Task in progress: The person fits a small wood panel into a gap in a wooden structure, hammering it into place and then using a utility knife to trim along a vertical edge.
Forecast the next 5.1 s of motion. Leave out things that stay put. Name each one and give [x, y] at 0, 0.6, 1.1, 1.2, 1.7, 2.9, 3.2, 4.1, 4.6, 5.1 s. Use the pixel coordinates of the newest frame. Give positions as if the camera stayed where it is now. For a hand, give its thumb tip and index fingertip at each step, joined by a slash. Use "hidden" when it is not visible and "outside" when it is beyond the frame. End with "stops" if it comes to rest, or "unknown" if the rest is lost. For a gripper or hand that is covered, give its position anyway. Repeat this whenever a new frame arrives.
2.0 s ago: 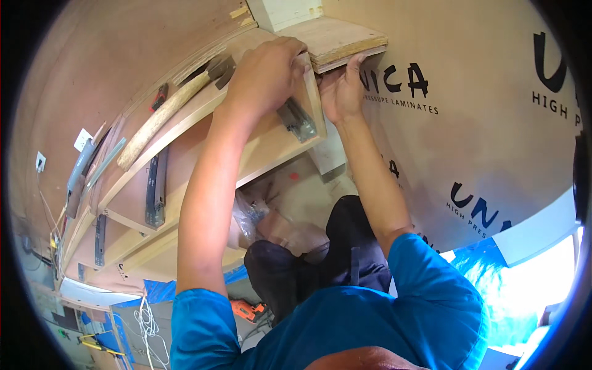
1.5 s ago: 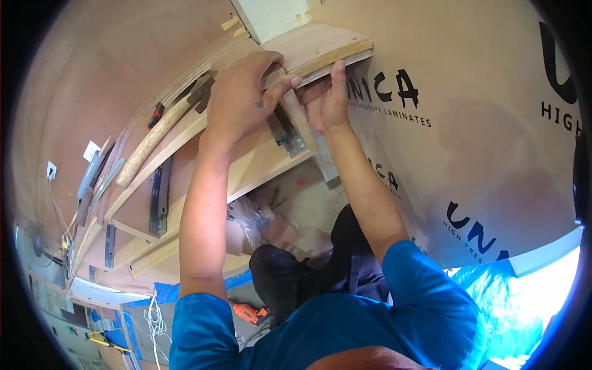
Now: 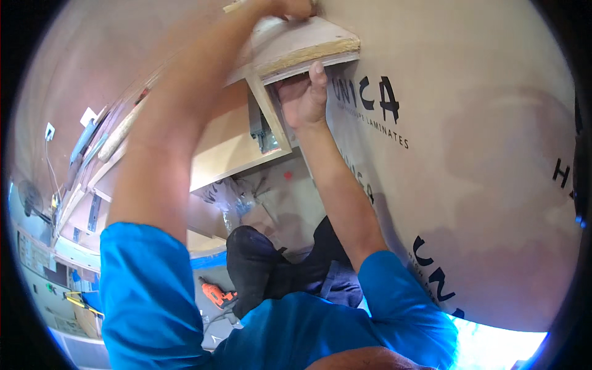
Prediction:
thick pale plywood panel: [305, 44] [324, 39] [323, 39] [322, 38] [324, 39] [317, 46] [315, 40] stops
thin brown plywood board: [310, 68] [326, 64] [325, 65] [324, 64] [326, 64] [329, 66] [330, 65] [351, 155] [339, 231] [309, 238]
left hand: [309, 10]/[317, 9] [311, 14]/[314, 14] [311, 14]/[319, 9] [309, 21]/[319, 15] [300, 28]/[305, 22] [268, 72]/[281, 44] stops
right hand: [329, 65]/[307, 39] [338, 62]/[318, 39] [337, 62]/[317, 36] [337, 62]/[317, 36] [340, 62]/[318, 35] [343, 62]/[322, 37] [345, 62]/[323, 39] [358, 185]/[361, 159] [361, 249]/[365, 228] [323, 247]/[325, 235]

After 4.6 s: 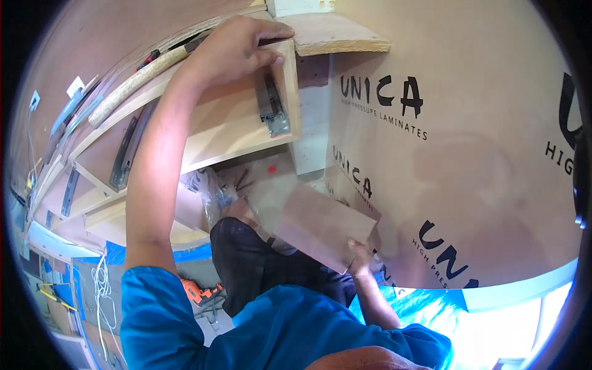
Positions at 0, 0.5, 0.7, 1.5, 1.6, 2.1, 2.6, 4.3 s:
thin brown plywood board: [326, 227] [297, 236] [286, 235] [322, 212] [441, 188] [451, 156] [275, 222] [290, 208]
left hand: [271, 57]/[284, 33] [278, 57]/[288, 32] [276, 58]/[287, 31] [282, 56]/[291, 32] [284, 54]/[294, 31] [280, 56]/[292, 35] [280, 55]/[291, 32] [280, 60]/[293, 24]
right hand: [350, 244]/[351, 224] [313, 244]/[312, 231] [301, 240]/[301, 233] [380, 249]/[394, 223] [483, 271]/[522, 249] [496, 269]/[527, 245] [285, 220]/[289, 207] [287, 203]/[292, 196]

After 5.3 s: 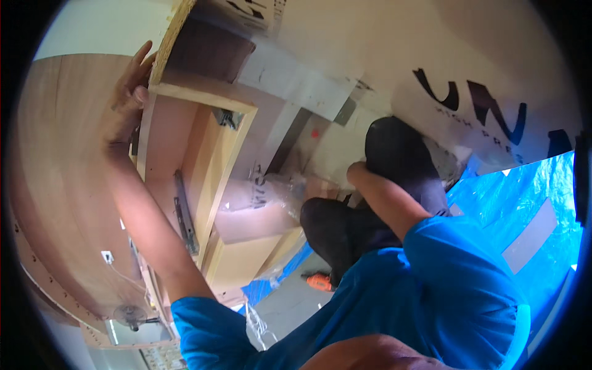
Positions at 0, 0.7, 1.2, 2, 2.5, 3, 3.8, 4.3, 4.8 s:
thick pale plywood panel: [176, 37] [183, 32] [179, 44] [165, 60] [179, 20] [185, 16] [169, 42] [168, 56] [173, 42]
wooden-handled claw hammer: hidden hidden hidden [134, 167] [118, 66] [139, 51] [134, 50] [130, 61] [110, 109]
left hand: [149, 76]/[154, 45] [169, 13]/[177, 8] [169, 25]/[173, 21] [133, 174]/[130, 171] [111, 55]/[120, 70] [140, 33]/[145, 51] [144, 35]/[147, 49] [140, 35]/[147, 47] [109, 101]/[117, 108]
right hand: [351, 180]/[351, 175] [353, 179]/[354, 172] [352, 176]/[353, 168] [172, 45]/[164, 32] [160, 80]/[148, 73] [157, 76]/[157, 73] [181, 57]/[166, 50] [181, 48]/[171, 45] [183, 51]/[163, 48]

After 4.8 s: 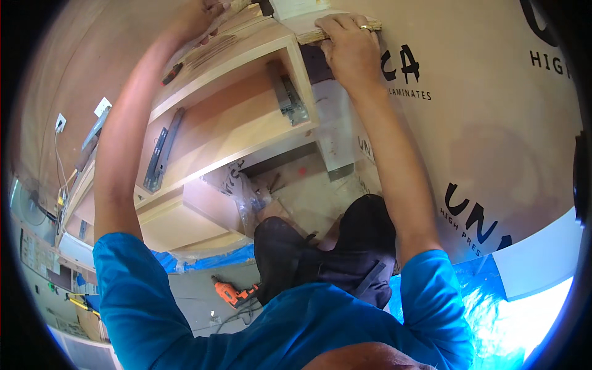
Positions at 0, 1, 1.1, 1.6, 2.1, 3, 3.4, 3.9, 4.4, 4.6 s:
wooden-handled claw hammer: [231, 9] [268, 4] [268, 2] [297, 3] hidden hidden hidden [172, 39] [152, 77] [147, 78]
left hand: [224, 2]/[218, 14] outside/[269, 8] outside/[271, 7] outside/[286, 3] outside outside/[281, 5] outside/[276, 2] [172, 41]/[167, 40] [147, 75]/[140, 78] [150, 76]/[143, 76]
right hand: [323, 41]/[318, 24] [326, 40]/[319, 24] [325, 41]/[318, 26] [328, 41]/[322, 26] [325, 41]/[320, 26] [329, 42]/[322, 23] [328, 42]/[321, 24] [345, 42]/[344, 16] [357, 64]/[353, 46] [363, 62]/[361, 46]

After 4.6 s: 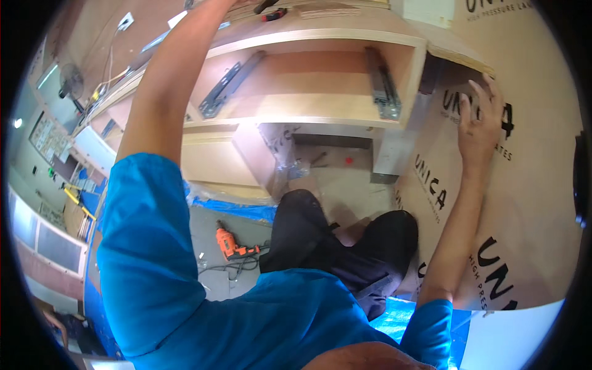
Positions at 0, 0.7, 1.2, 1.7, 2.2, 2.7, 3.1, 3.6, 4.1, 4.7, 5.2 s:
thick pale plywood panel: [451, 48] [445, 45] [435, 23] hidden outside [300, 11] [297, 10] [318, 9] [318, 5] [278, 9] [274, 9]
wooden-handled claw hammer: [248, 6] [223, 24] [201, 28] stops
left hand: [247, 7]/[239, 4] [217, 25]/[213, 12] [334, 42]/[334, 20] [328, 42]/[332, 22] outside [278, 0]/outside [281, 2]/outside [316, 12]/[311, 2] [315, 19]/[317, 10] [259, 49]/[269, 33] [225, 39]/[226, 35]
right hand: [469, 97]/[473, 82] [465, 77]/[476, 59] [471, 14]/[474, 15] unknown

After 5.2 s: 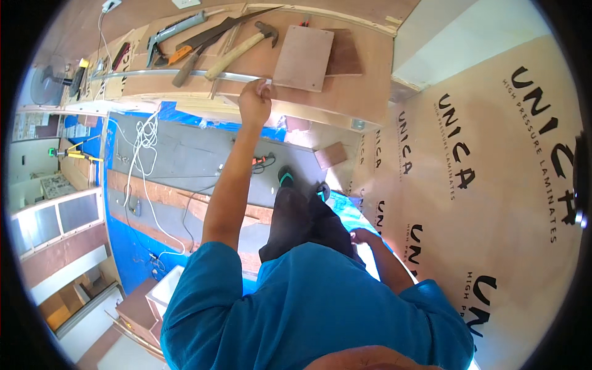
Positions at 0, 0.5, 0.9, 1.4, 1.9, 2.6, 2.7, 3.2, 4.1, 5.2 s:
thick pale plywood panel: [303, 58] [305, 63] [236, 40] stops
red and black utility knife: [304, 22] [304, 22] [304, 22] [305, 24] [316, 32] [404, 109] stops
left hand: [270, 88]/[268, 80] [290, 72]/[277, 74] [214, 50]/[212, 59] [299, 43]/[293, 28] [306, 35]/[306, 33] [401, 94]/[399, 95] [401, 94]/[397, 95] [404, 93]/[399, 94] [406, 94]/[402, 95] [402, 97]/[399, 100]
right hand: [346, 238]/[348, 236] [357, 199]/[360, 196] [348, 204]/[352, 202] [348, 200]/[353, 197] [350, 250]/[350, 248] [369, 270]/[371, 262] [369, 270]/[370, 263] [364, 269]/[366, 261] [418, 123]/[410, 121] [410, 116]/[407, 121]

